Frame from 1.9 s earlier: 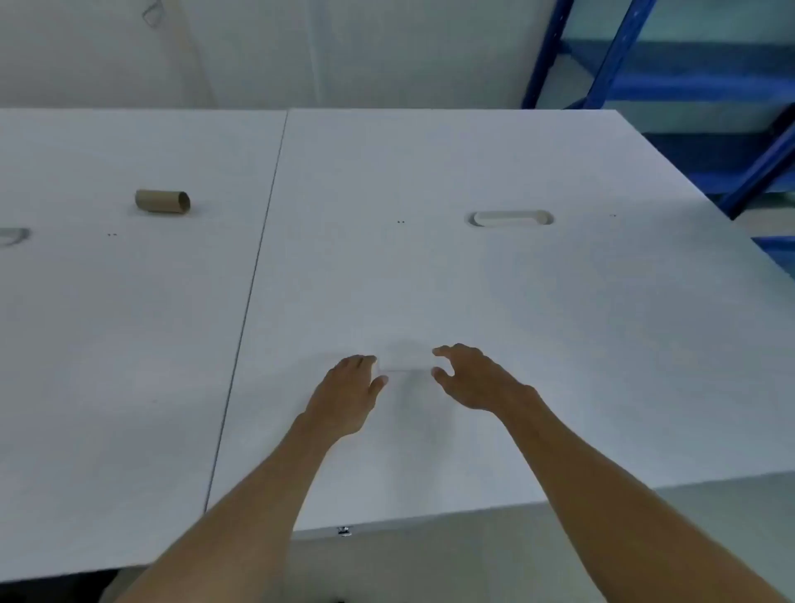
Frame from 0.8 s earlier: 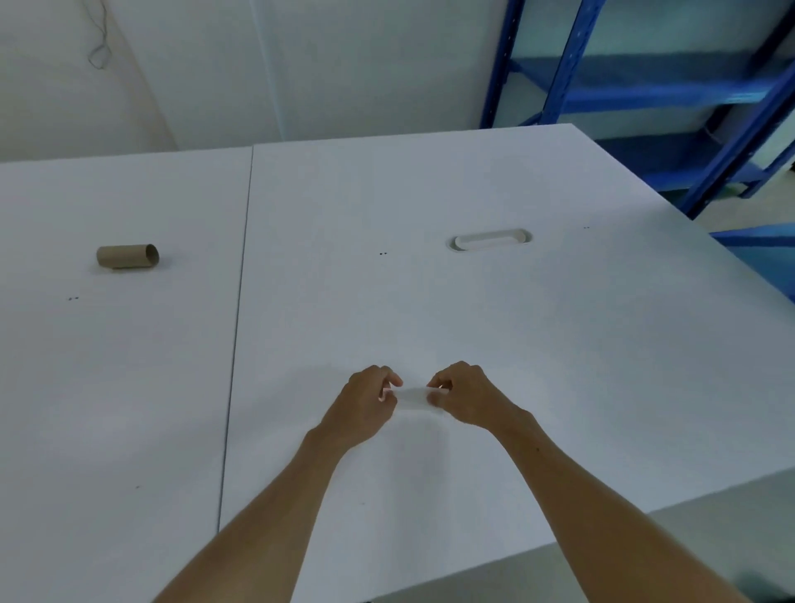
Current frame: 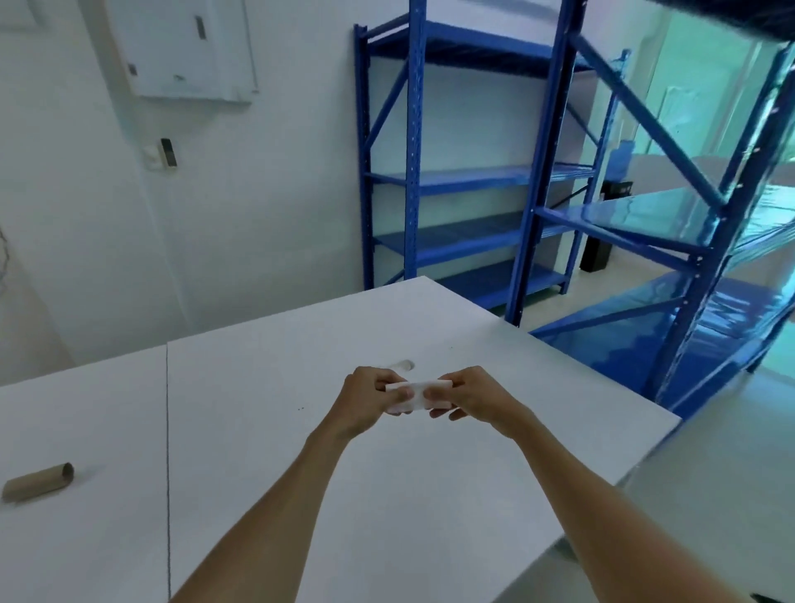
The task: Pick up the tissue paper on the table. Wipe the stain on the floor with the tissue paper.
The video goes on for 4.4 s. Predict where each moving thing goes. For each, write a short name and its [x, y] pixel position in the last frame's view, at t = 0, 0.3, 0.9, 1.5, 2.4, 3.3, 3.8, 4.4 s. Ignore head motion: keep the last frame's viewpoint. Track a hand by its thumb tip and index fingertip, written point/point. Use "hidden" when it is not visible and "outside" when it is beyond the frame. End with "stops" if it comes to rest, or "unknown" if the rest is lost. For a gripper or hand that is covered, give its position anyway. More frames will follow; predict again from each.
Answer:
white folded tissue paper: [417, 395] [523, 386] outside outside outside outside outside outside
left hand: [412, 391]/[412, 392] [514, 382]/[509, 379] outside outside outside outside outside outside
right hand: [427, 390]/[426, 395] [536, 383]/[528, 388] outside outside outside outside outside outside

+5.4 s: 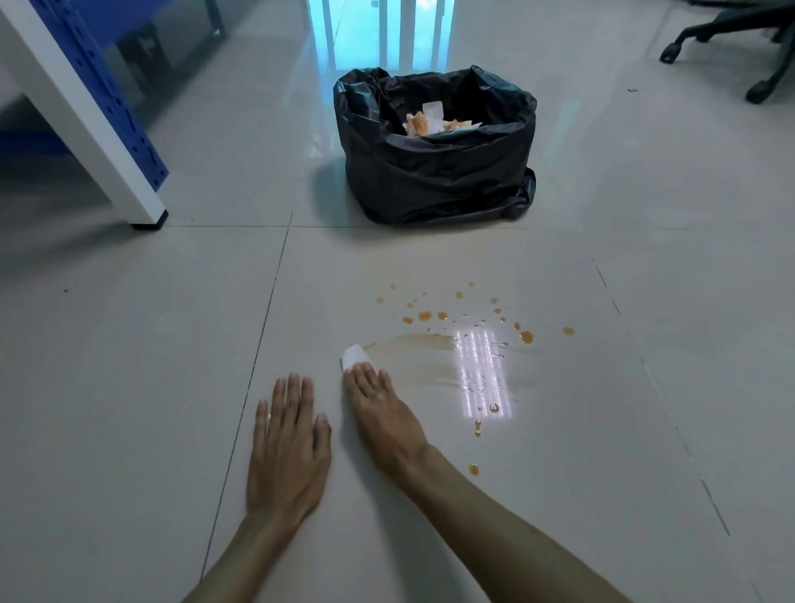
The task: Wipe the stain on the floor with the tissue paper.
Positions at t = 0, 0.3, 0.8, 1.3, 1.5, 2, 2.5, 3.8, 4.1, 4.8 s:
white folded tissue paper: [354, 359] [402, 360] [513, 384] [390, 387] [354, 406] [503, 400] [413, 449] [366, 336] [317, 341] [565, 325]
left hand: [318, 419]/[301, 379] [316, 421]/[301, 380] [317, 446]/[299, 400] [316, 445]/[301, 399] [311, 444]/[303, 399] [314, 468]/[304, 418] [319, 470]/[303, 420] [312, 399]/[305, 360] [305, 400]/[303, 362] [312, 402]/[309, 372]
right hand: [374, 401]/[356, 356] [423, 394]/[408, 354] [533, 430]/[525, 385] [386, 444]/[388, 394] [335, 474]/[354, 420] [489, 463]/[494, 404] [380, 534]/[411, 458] [331, 382]/[366, 336] [310, 382]/[322, 344] [530, 342]/[577, 327]

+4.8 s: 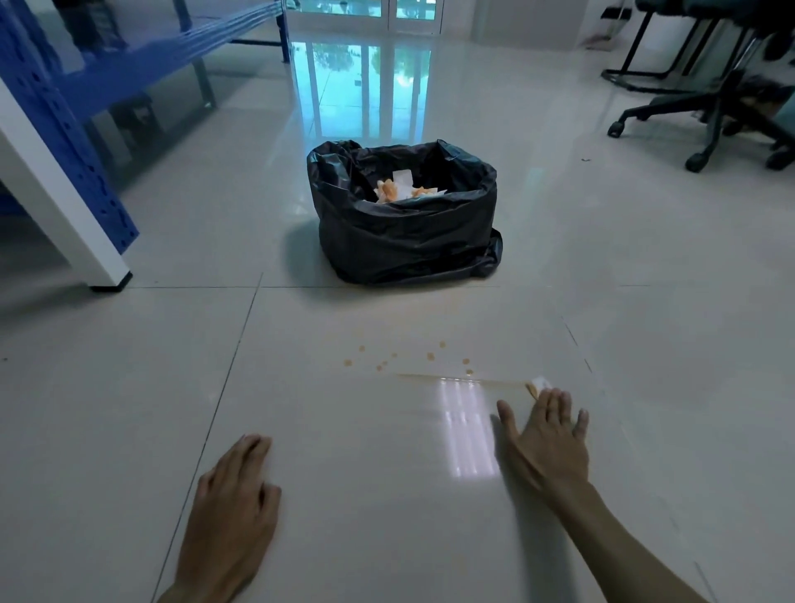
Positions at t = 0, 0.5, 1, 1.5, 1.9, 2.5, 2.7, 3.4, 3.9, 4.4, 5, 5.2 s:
white folded tissue paper: [538, 387] [335, 361] [485, 385] [453, 335] [308, 352] [503, 351] [395, 330] [516, 368] [316, 361] [549, 379] [270, 415] [330, 411]
left hand: [267, 484]/[267, 447] [266, 489]/[268, 451] [267, 464]/[269, 437] [287, 438]/[257, 400] [279, 442]/[259, 410] [278, 443]/[257, 404] [278, 443]/[259, 405] [275, 443]/[258, 405] [274, 445]/[260, 408] [275, 447]/[258, 407] [259, 471]/[255, 445] [254, 480]/[257, 441]
right hand: [503, 406]/[550, 388] [299, 404]/[336, 364] [440, 433]/[487, 394] [403, 358]/[451, 340] [275, 405]/[311, 358] [454, 372]/[503, 356] [353, 360]/[397, 336] [490, 395]/[521, 373] [299, 399]/[319, 364] [523, 405]/[554, 383] [268, 474]/[277, 445] [336, 461]/[339, 425]

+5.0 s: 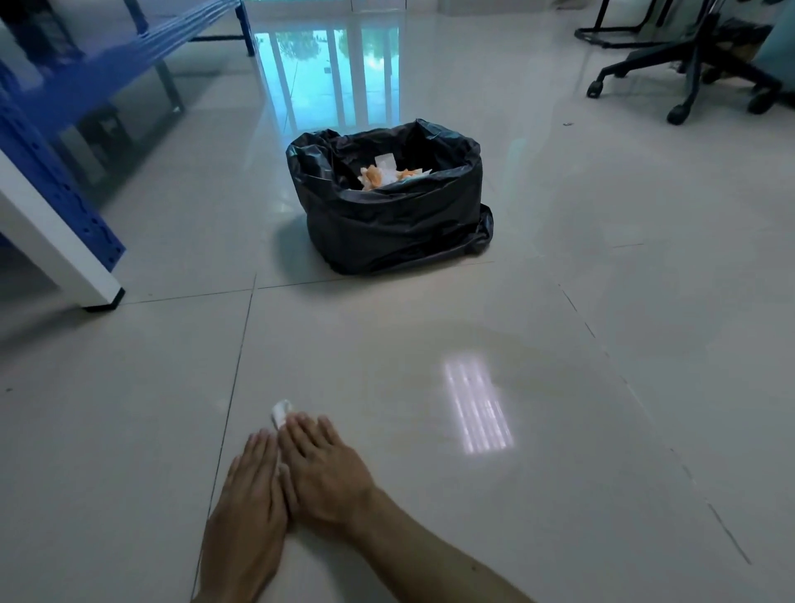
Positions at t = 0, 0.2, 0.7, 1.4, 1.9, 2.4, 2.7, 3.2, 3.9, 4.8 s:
white folded tissue paper: [282, 413] [341, 403] [512, 381] [427, 422] [401, 450] [489, 452] [463, 486] [390, 541] [333, 517] [340, 469]
left hand: [278, 469]/[271, 444] [275, 478]/[272, 440] [279, 479]/[272, 442] [279, 505]/[269, 465] [297, 535]/[271, 484] [293, 538]/[273, 484] [297, 538]/[272, 485] [295, 540]/[272, 484] [299, 532]/[275, 481] [282, 509]/[280, 464]
right hand: [287, 470]/[293, 441] [353, 450]/[352, 415] [459, 412]/[510, 385] [416, 487]/[437, 440] [370, 518]/[412, 460] [475, 526]/[494, 464] [425, 576]/[464, 482] [443, 577]/[409, 543] outside/[334, 542] [338, 539]/[341, 487]

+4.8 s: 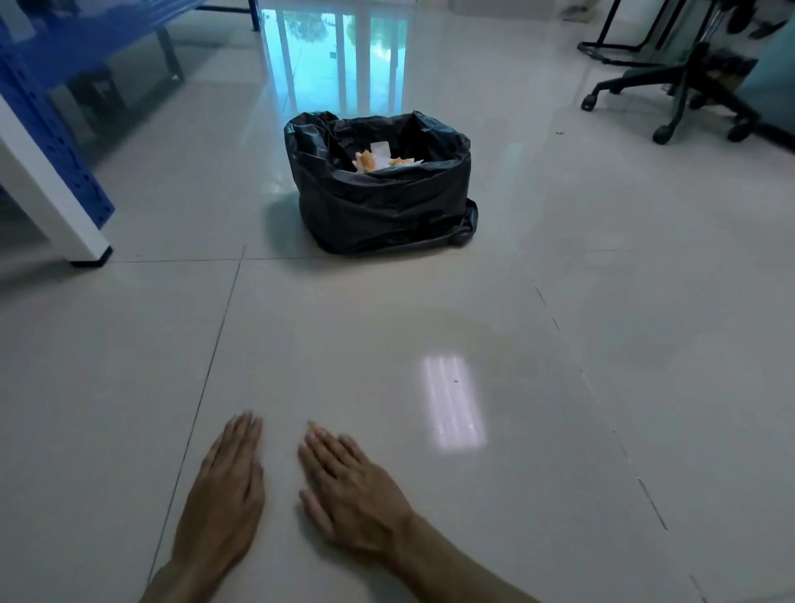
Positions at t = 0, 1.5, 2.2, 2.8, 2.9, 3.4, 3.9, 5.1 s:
white folded tissue paper: [312, 426] [324, 318] [457, 304] [399, 284] [483, 290] [340, 287] [491, 306] [510, 350]
left hand: [254, 459]/[255, 421] [250, 396]/[236, 376] [250, 397]/[241, 377] [250, 397]/[237, 373] stops
right hand: [304, 486]/[311, 444] [281, 353]/[316, 326] [407, 321]/[450, 306] [372, 305]/[397, 286] [449, 304]/[480, 291] [292, 320]/[328, 293] [465, 321]/[487, 308] [468, 364]/[504, 351]

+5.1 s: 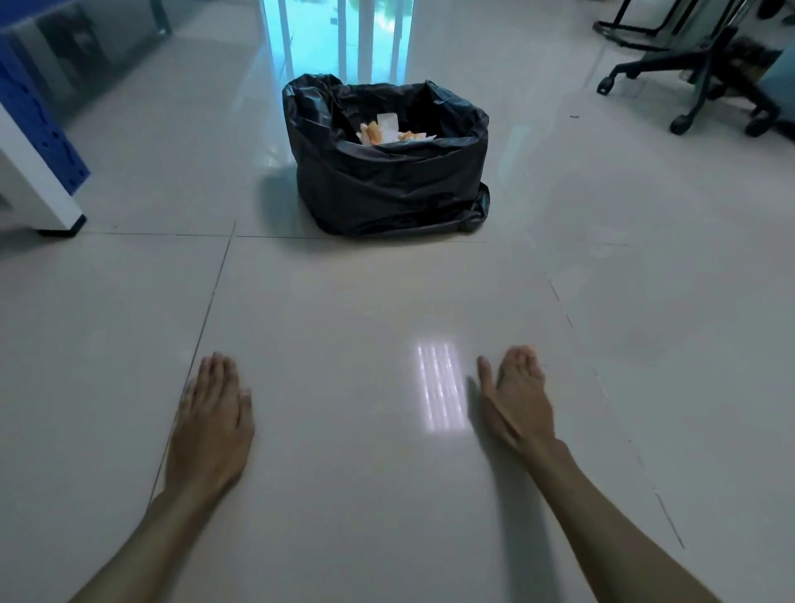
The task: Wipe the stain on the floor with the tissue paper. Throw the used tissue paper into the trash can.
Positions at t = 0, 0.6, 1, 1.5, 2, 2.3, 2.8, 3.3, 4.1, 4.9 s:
white folded tissue paper: [525, 349] [386, 387] [522, 403] [322, 500] [416, 384] [406, 388] hidden hidden hidden [413, 223]
trash can with black bag: [386, 157] [386, 157] [386, 157] [386, 157] [386, 157] [386, 157] [386, 157] [386, 157] [384, 203] [396, 307]
left hand: [244, 393]/[226, 361] [239, 445]/[229, 399] [241, 479]/[223, 429] [249, 492]/[224, 439] [324, 448]/[307, 400] [328, 429]/[318, 384] [340, 352]/[343, 341] [377, 163]/[364, 120] [328, 220]/[340, 190] [297, 327]/[329, 294]
right hand: [479, 363]/[517, 349] [373, 441]/[382, 404] [475, 431]/[508, 403] outside/[320, 511] [414, 438]/[406, 384] [422, 425]/[399, 402] [376, 356]/[374, 369] [361, 336]/[351, 341] [373, 370]/[354, 358] [431, 222]/[408, 200]

